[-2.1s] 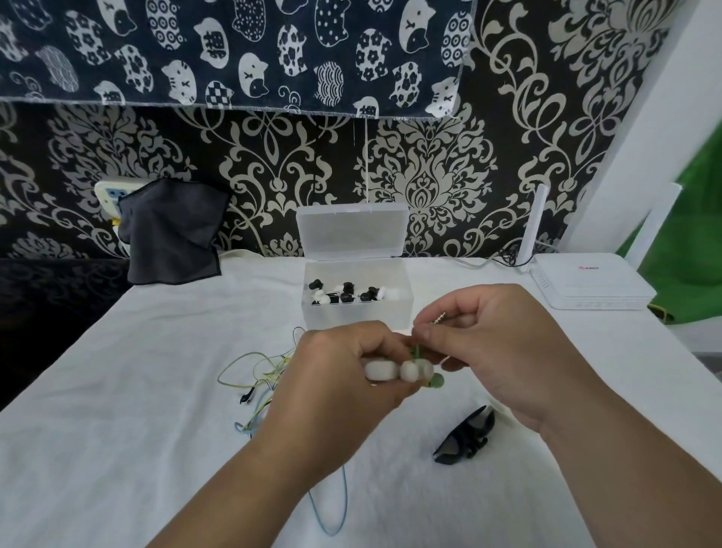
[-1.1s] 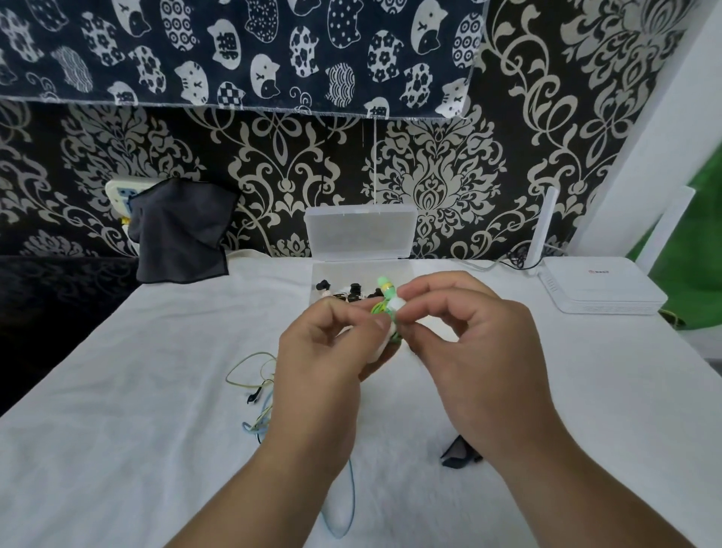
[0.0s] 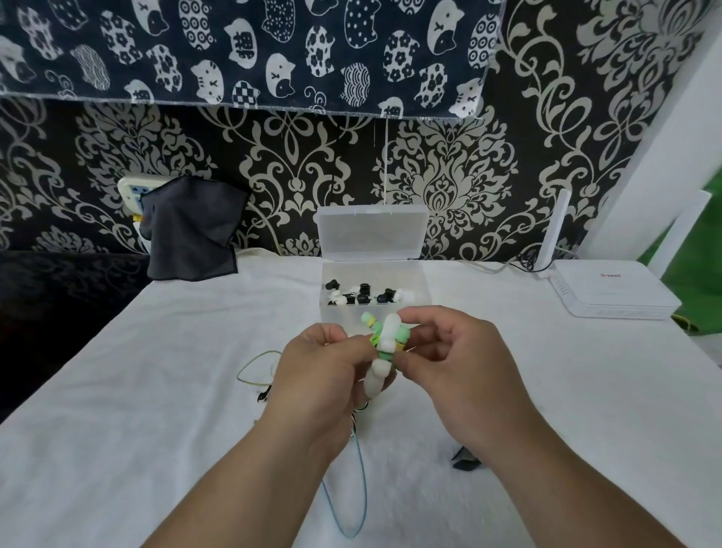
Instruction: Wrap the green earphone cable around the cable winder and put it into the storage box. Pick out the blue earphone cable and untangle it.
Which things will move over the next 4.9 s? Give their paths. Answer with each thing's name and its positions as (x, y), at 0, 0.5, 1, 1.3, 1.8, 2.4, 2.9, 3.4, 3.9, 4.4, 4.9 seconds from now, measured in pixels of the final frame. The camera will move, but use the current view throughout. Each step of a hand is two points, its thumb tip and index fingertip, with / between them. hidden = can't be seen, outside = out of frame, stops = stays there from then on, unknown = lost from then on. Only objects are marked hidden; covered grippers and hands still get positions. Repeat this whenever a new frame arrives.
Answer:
green earphones wound on white cable winder: (386, 347) (365, 323) (377, 261) (379, 266) (385, 276) (393, 291) stops
blue earphone cable: (363, 475) (363, 475) (363, 475) (363, 475) (363, 475) (334, 467) (416, 332) (350, 337) (336, 341) (339, 411) (367, 380)
tangle of yellow-green and black earphones: (262, 382) (262, 382) (262, 382) (262, 382) (262, 382) (311, 427) (318, 390) (301, 358) (316, 429) stops
left hand: (380, 359)/(352, 340) (351, 335)/(355, 336) (312, 316)/(311, 305) (309, 311)/(309, 300) (296, 309)/(298, 299) (325, 399)/(359, 382) (320, 353)/(308, 362) (258, 282)/(278, 283) (227, 282)/(210, 304) (329, 348)/(347, 281) (348, 340)/(360, 323)
right hand: (389, 356)/(390, 320) (353, 351)/(357, 342) (405, 274)/(403, 274) (401, 282)/(398, 271) (407, 289)/(400, 288) (335, 448)/(350, 473) (499, 316)/(512, 318) (437, 352)/(432, 379) (446, 354)/(440, 369) (362, 378)/(340, 341) (391, 307)/(378, 312)

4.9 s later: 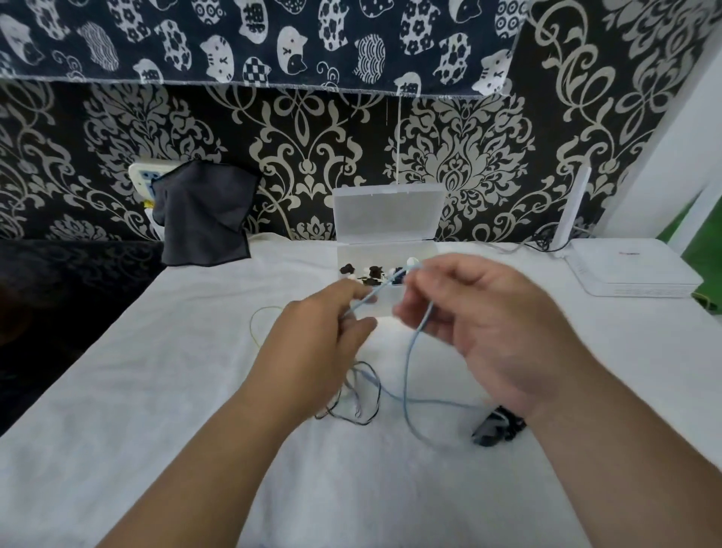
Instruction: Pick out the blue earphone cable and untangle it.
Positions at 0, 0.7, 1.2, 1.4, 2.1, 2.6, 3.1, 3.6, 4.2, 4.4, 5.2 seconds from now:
blue earphone cable: (410, 350) (473, 321) (375, 339) (391, 312) (395, 324) (419, 297) (499, 288) (461, 296) (405, 325) (414, 331) (422, 329)
tangle of yellow-green and black earphones: (350, 393) (335, 362) (369, 385) (363, 369) (347, 374) (363, 369) (347, 331) (375, 372) (357, 370) (347, 378) (349, 379)
left hand: (370, 319)/(382, 302) (331, 314)/(339, 325) (381, 340)/(383, 340) (390, 352)/(376, 330) (343, 295)/(340, 274) (369, 336)/(365, 325) (265, 313)/(245, 336) (394, 328)/(397, 321) (348, 307)/(360, 300) (371, 318)/(371, 304) (338, 305)/(351, 304)
right hand: (419, 283)/(404, 289) (598, 218)/(604, 228) (366, 343)/(378, 362) (404, 299)/(401, 331) (399, 307)/(387, 316) (441, 262)/(434, 283) (577, 235)/(593, 250) (477, 228)/(480, 260) (417, 354)/(421, 348) (424, 322)/(426, 341) (455, 281)/(482, 308)

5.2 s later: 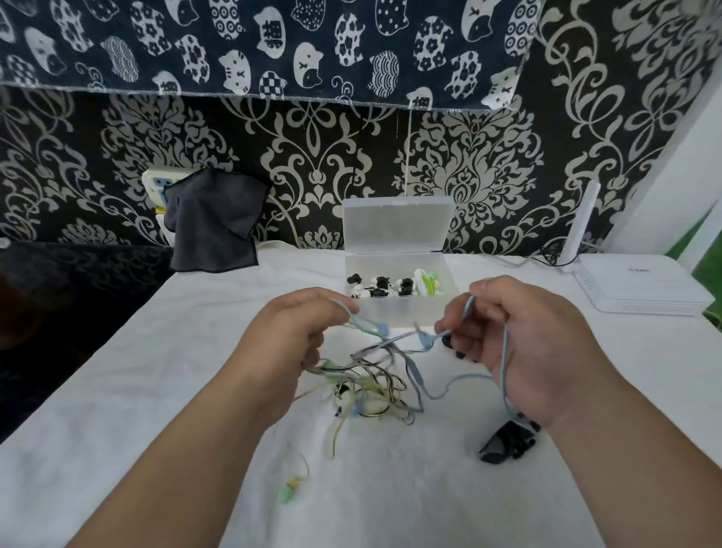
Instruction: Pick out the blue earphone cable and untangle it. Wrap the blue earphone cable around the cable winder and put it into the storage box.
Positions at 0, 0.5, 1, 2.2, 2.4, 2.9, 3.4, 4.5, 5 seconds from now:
blue earphone cable: (434, 345) (444, 329) (502, 378) (504, 353) (501, 342) (516, 345) (522, 344) (555, 353) (553, 396)
tangle of yellow-green and black earphones: (361, 393) (355, 388) (368, 416) (345, 383) (337, 379) (370, 412) (392, 418) stops
left hand: (348, 317)/(361, 316) (368, 309)/(341, 316) (369, 383)/(357, 372) (328, 344)/(321, 351) (282, 359)/(305, 353) (378, 351)/(378, 369) (441, 364)/(432, 280) (381, 309)/(403, 326) (440, 335)/(466, 351)
right hand: (466, 296)/(494, 324) (455, 296)/(462, 337) (492, 320)/(510, 337) (503, 269)/(505, 274) (535, 248)/(548, 265) (564, 225)/(551, 225) (540, 243)/(533, 245) (647, 333)/(647, 334) (665, 386)/(655, 362)

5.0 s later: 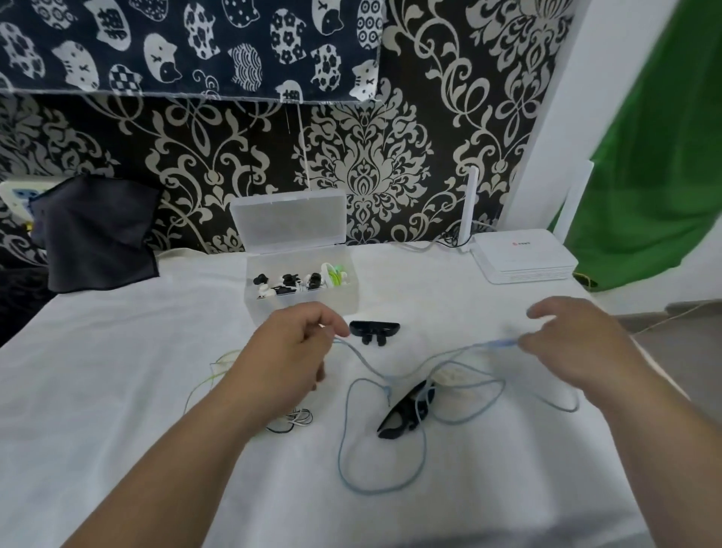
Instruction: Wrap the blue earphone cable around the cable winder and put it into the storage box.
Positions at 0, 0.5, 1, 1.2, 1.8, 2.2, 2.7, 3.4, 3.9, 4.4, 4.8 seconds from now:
blue earphone cable: (434, 367) (400, 362) (392, 388) (379, 389) (354, 389) (355, 386) (346, 387) (350, 377) (352, 378) (356, 376) (384, 367)
black cable winder: (375, 331) (375, 331) (374, 330) (370, 333) (338, 378) (335, 358) (304, 316) (316, 317) (329, 316) (317, 321) (340, 353)
left hand: (325, 325)/(347, 337) (305, 317)/(317, 314) (330, 381)/(341, 369) (288, 363)/(306, 363) (312, 363)/(330, 336) (340, 376)/(347, 325) (286, 322)/(307, 310) (301, 322)/(312, 290) (308, 307)/(327, 296) (323, 335)/(310, 315) (330, 371)/(343, 348)
right hand: (528, 343)/(523, 323) (398, 344)/(405, 357) (387, 332)/(388, 315) (394, 348)/(386, 339) (341, 347)/(336, 359) (330, 331)/(333, 341) (352, 361)/(328, 350) (336, 323)/(333, 316) (341, 312)/(344, 319) (337, 316)/(343, 319) (360, 300)/(350, 297)

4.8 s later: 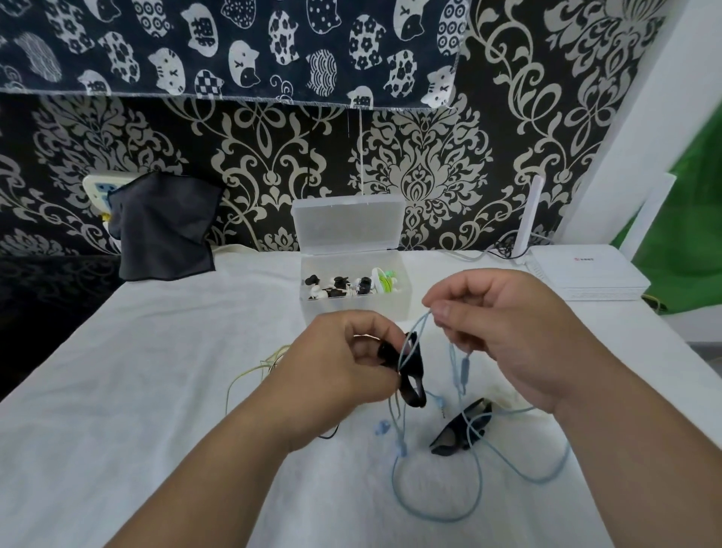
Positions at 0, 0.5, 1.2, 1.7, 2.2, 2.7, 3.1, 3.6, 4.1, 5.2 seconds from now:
blue earphone cable: (457, 384) (503, 368) (504, 380) (460, 395) (456, 393) (445, 389) (434, 399) (402, 397) (467, 387) (408, 395)
black cable winder: (408, 365) (386, 366) (403, 365) (400, 360) (399, 358) (396, 336) (397, 319) (372, 309) (397, 345) (377, 325)
left hand: (399, 382)/(415, 360) (372, 377)/(402, 351) (392, 371)/(410, 346) (387, 366)/(406, 340) (381, 367)/(402, 341) (382, 348)/(381, 323) (377, 335)/(365, 309) (356, 325)/(356, 301) (376, 354)/(390, 330) (363, 338)/(377, 316)
right hand: (430, 312)/(422, 308) (540, 234)/(549, 223) (532, 299)/(534, 291) (408, 365)/(389, 305) (438, 311)/(435, 319) (442, 307)/(431, 325) (413, 336)/(401, 358) (386, 356)/(380, 390) (445, 289)/(433, 320) (391, 349)/(399, 394)

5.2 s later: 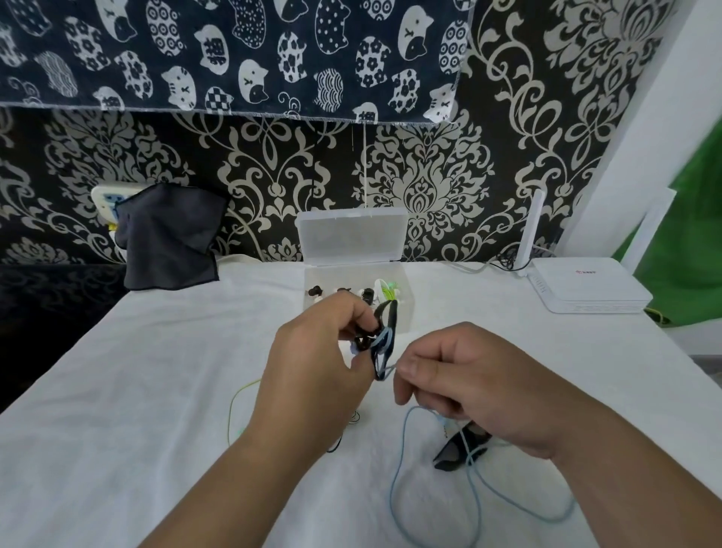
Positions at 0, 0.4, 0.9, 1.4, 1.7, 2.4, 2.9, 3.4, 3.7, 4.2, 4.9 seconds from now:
blue earphone cable: (412, 409) (393, 398) (448, 397) (467, 406) (454, 400) (400, 391) (413, 390) (432, 368) (421, 353) (388, 327) (376, 331)
black cable winder: (381, 338) (377, 335) (369, 331) (412, 373) (410, 353) (379, 325) (389, 343) (419, 364) (413, 348) (382, 320) (370, 324)
left hand: (367, 350)/(381, 330) (369, 349)/(366, 320) (354, 346)/(363, 327) (390, 380)/(408, 361) (389, 370)/(379, 339) (372, 340)/(364, 321) (372, 356)/(389, 340) (399, 383)/(389, 351) (399, 367)/(376, 339) (373, 341)/(342, 321) (362, 341)/(353, 324)
right hand: (395, 362)/(403, 408) (398, 410)/(408, 458) (408, 366)/(418, 395) (441, 305)/(441, 332) (441, 307)/(436, 342) (392, 373)/(379, 389) (405, 337)/(409, 381) (440, 307)/(438, 335) (441, 308)/(434, 347) (407, 347)/(403, 392) (387, 383)/(387, 426)

